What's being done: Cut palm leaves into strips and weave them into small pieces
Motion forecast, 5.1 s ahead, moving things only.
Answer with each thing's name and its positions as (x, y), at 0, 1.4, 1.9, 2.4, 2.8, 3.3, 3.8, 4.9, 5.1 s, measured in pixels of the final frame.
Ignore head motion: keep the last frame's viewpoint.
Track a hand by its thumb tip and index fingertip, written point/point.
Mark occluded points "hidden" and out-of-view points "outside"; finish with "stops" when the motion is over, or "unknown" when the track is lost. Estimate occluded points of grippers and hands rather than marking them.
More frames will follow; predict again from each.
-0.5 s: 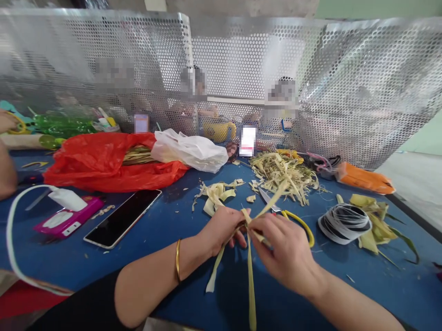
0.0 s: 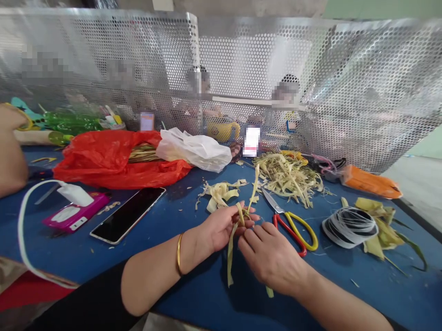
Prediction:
woven palm leaf strip piece: (241, 217) (250, 212) (241, 213) (259, 215) (260, 216) (250, 204) (254, 204) (256, 216) (258, 218)
left hand: (243, 202)/(252, 210) (255, 213)/(254, 212) (250, 208)/(250, 209) (263, 221)/(263, 225) (266, 228)/(266, 223) (255, 209)/(253, 209) (257, 210)/(255, 211) (256, 221)/(260, 223) (260, 224)/(262, 227)
right hand: (245, 245)/(242, 243) (258, 209)/(260, 220) (251, 232)/(243, 225) (266, 210)/(262, 215) (265, 213)/(265, 219) (273, 212)/(265, 209) (267, 210)/(272, 226) (260, 217)/(265, 232) (259, 217)/(267, 221)

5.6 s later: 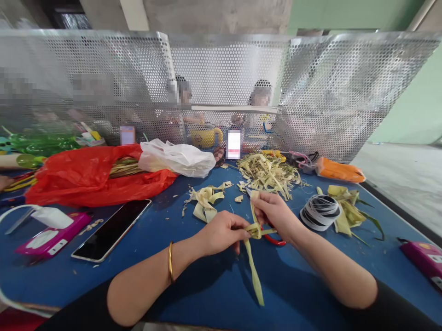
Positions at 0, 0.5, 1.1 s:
woven palm leaf strip piece: (254, 231) (253, 229) (239, 211)
left hand: (254, 236)/(252, 244) (261, 234)/(252, 242) (243, 215)/(240, 222)
right hand: (249, 198)/(258, 209) (254, 191)/(255, 198) (247, 204)/(248, 211)

